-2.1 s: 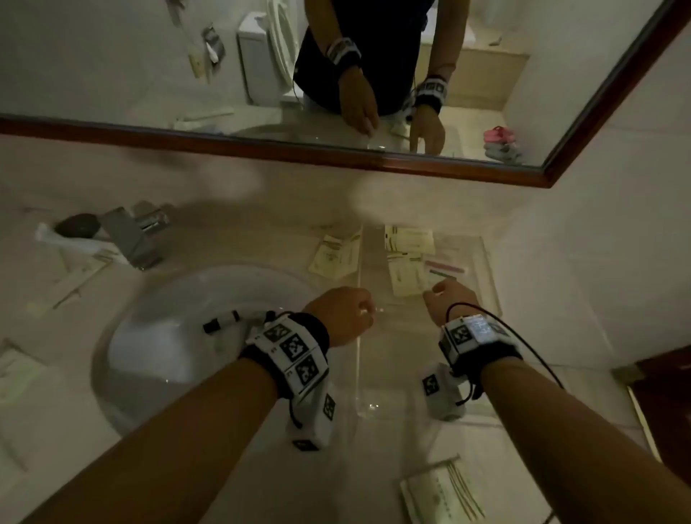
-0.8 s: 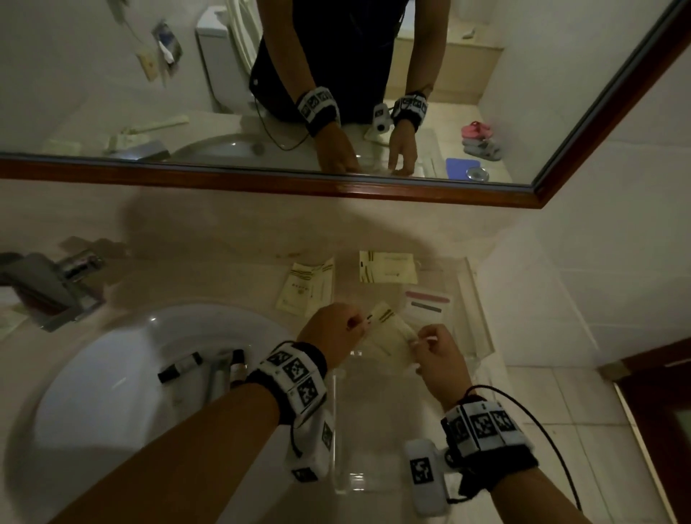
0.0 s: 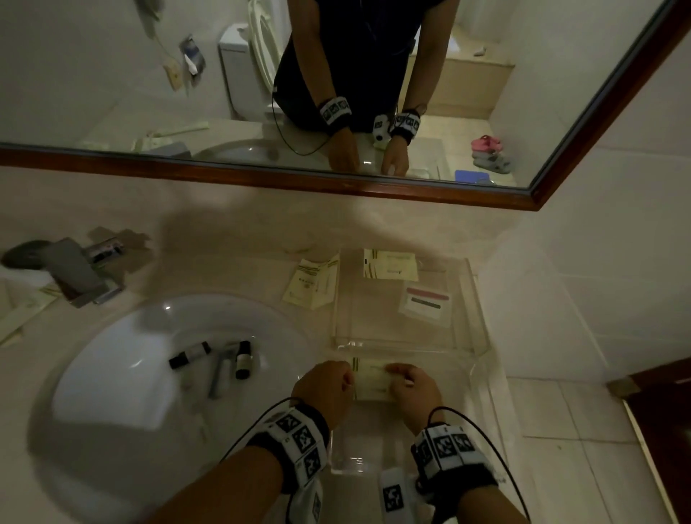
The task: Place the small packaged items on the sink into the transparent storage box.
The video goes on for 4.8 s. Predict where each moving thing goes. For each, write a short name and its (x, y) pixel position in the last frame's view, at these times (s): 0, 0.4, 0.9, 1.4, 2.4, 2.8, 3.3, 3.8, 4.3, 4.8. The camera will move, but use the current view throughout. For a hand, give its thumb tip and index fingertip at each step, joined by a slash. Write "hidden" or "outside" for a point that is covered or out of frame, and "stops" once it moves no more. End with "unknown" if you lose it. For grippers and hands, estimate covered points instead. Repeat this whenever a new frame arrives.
small cream sachet: (390, 265) (390, 265) (390, 265) (390, 265) (393, 265) (402, 285) (427, 352) (440, 382) (439, 387) (416, 394)
left hand: (347, 379)/(353, 380) (353, 373)/(355, 371) (357, 285)/(360, 292) (354, 254)/(351, 258) (361, 260)/(361, 265) (368, 276)/(367, 278) (397, 344)/(394, 346) (402, 386)/(410, 377) (407, 394)/(416, 379) (363, 360)/(365, 350)
right hand: (395, 384)/(384, 369) (381, 387)/(378, 367) (426, 303)/(424, 301) (423, 271)/(419, 267) (417, 273)/(417, 271) (431, 287)/(437, 283) (461, 355)/(457, 353) (477, 388)/(465, 384) (469, 389)/(467, 385) (417, 360)/(414, 361)

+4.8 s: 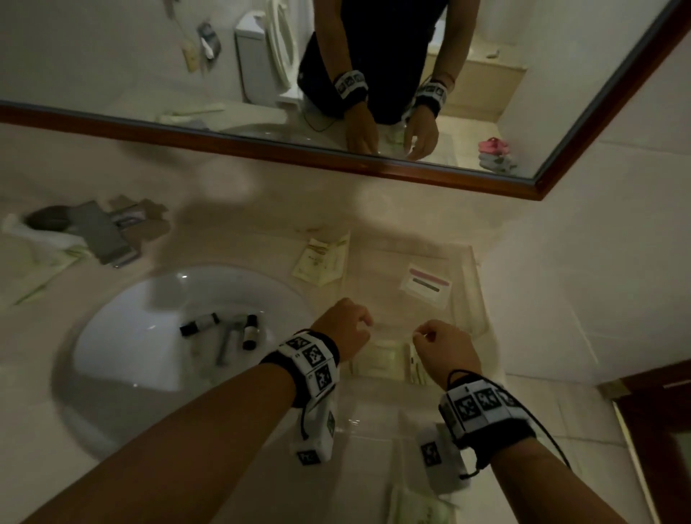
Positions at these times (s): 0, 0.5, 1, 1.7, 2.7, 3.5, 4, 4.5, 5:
small striped cream sachet: (312, 260) (312, 260) (312, 260) (319, 250) (315, 269) (396, 360) (397, 360) (393, 354) (368, 357)
small striped cream sachet: (336, 259) (336, 259) (336, 259) (340, 250) (357, 271) (431, 362) (422, 362) (430, 358) (450, 356)
left hand: (369, 331)/(371, 323) (307, 286)/(305, 274) (305, 262)/(289, 256) (315, 259)/(303, 254) (294, 272)/(304, 267) (370, 346)/(381, 346) (376, 376)/(383, 365) (375, 364)/(383, 355) (346, 349)/(347, 341)
right hand: (419, 333)/(416, 335) (352, 283)/(359, 273) (326, 256)/(362, 244) (340, 261)/(347, 257) (371, 281)/(376, 278) (455, 359)/(455, 355) (447, 376)/(442, 372) (436, 378)/(439, 367) (388, 355)/(391, 351)

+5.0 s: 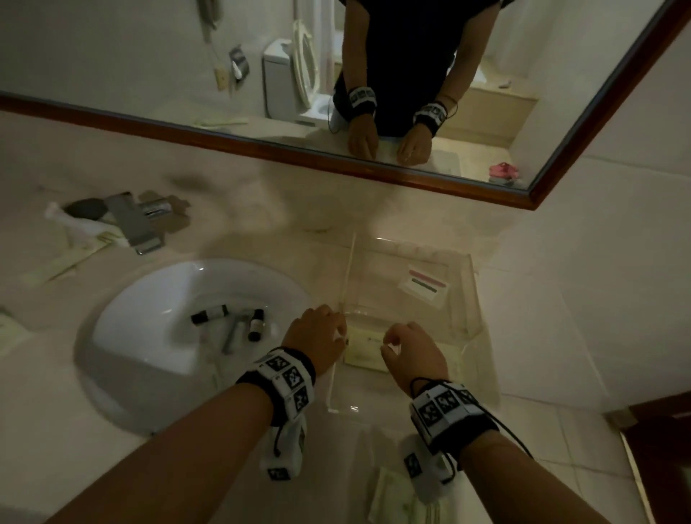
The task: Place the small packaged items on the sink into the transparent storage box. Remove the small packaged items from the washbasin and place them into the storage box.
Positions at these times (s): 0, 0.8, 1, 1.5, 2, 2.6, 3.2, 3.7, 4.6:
small cream packet: hidden outside outside outside outside outside outside outside (63, 300)
small cream packet: hidden outside outside outside outside outside outside outside (114, 304)
left hand: (344, 335)/(345, 329) (56, 348)/(65, 346) outside outside outside outside outside outside (46, 297)/(48, 299)
right hand: (383, 343)/(386, 340) (144, 340)/(138, 353) (66, 344)/(70, 351) outside/(0, 334) outside outside outside outside (138, 307)/(141, 311)

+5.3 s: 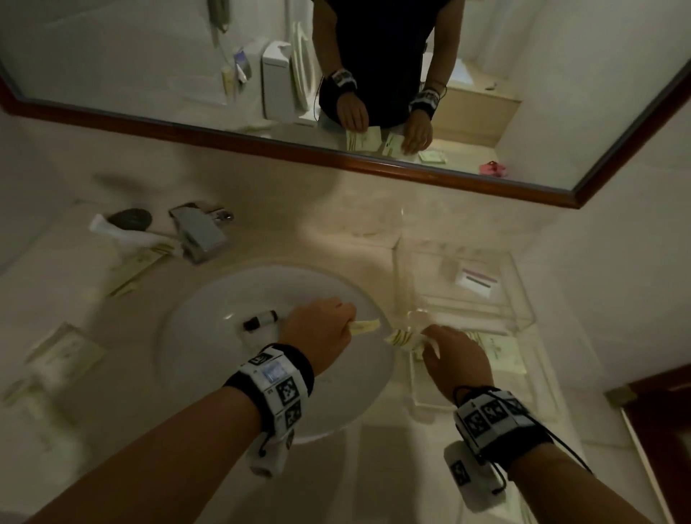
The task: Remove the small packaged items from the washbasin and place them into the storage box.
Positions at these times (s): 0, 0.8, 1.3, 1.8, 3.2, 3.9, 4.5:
small cream packet: (365, 326) (466, 338) (469, 341) (455, 340) (442, 340) stops
small cream packet: (411, 339) (496, 344) (490, 346) (493, 347) (504, 350) stops
cream packet with logo: hidden (495, 486) (495, 486) (495, 486) (495, 486) (497, 480) (481, 398)
left hand: (343, 318)/(343, 322) (435, 352)/(448, 340) (447, 340)/(450, 336) (448, 348)/(449, 336) (460, 463)/(451, 457) (482, 462)/(471, 457) (461, 385)/(452, 393)
right hand: (424, 345)/(419, 335) (516, 351)/(512, 341) (513, 378)/(503, 363) (516, 364)/(502, 346) (534, 490)/(537, 480) (532, 487)/(529, 488) (506, 397)/(512, 410)

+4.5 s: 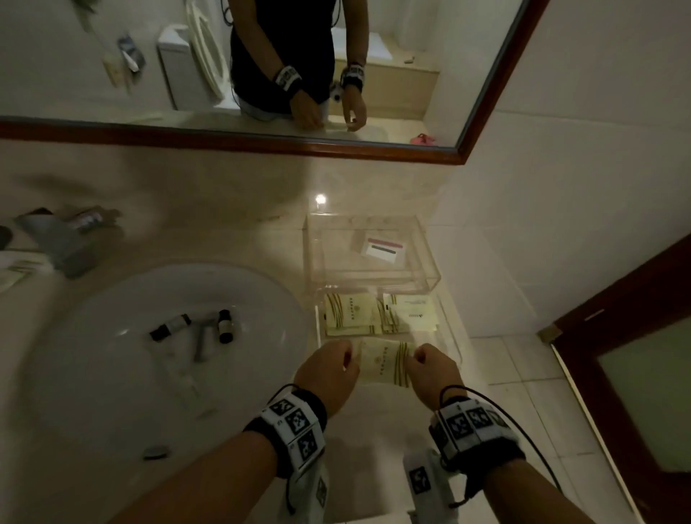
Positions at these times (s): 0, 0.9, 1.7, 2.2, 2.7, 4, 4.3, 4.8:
cream packet with logo: (383, 362) (354, 311) (352, 312) (341, 311) stops
left hand: (360, 353)/(354, 363) (332, 304)/(333, 305) (334, 311)/(335, 305) (297, 306)/(299, 301) (102, 321)/(114, 324) outside outside outside
right hand: (408, 356)/(412, 367) (378, 310)/(372, 303) (371, 308)/(365, 305) (339, 301)/(333, 300) (185, 311)/(186, 317) outside outside outside

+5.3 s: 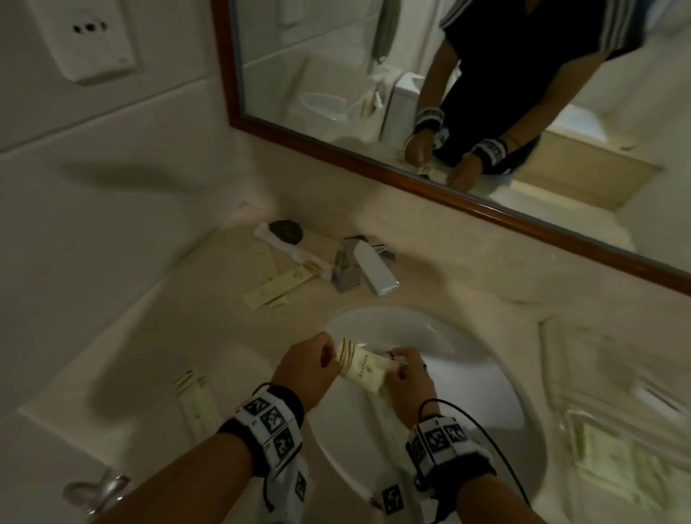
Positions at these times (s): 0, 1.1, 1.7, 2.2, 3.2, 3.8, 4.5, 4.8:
cream packet with logo: (366, 366) (682, 488) outside outside outside hidden hidden hidden
left hand: (334, 359)/(332, 360) (635, 472)/(630, 471) (676, 488)/(679, 488) (688, 491)/(676, 486) (465, 407)/(460, 409) (264, 371)/(266, 362) (179, 384)/(179, 363) (182, 380)/(180, 367)
right hand: (392, 373)/(391, 355) (682, 498)/(678, 491) outside outside (506, 425)/(499, 408) (318, 393)/(314, 379) (205, 468)/(227, 427) (212, 457)/(227, 431)

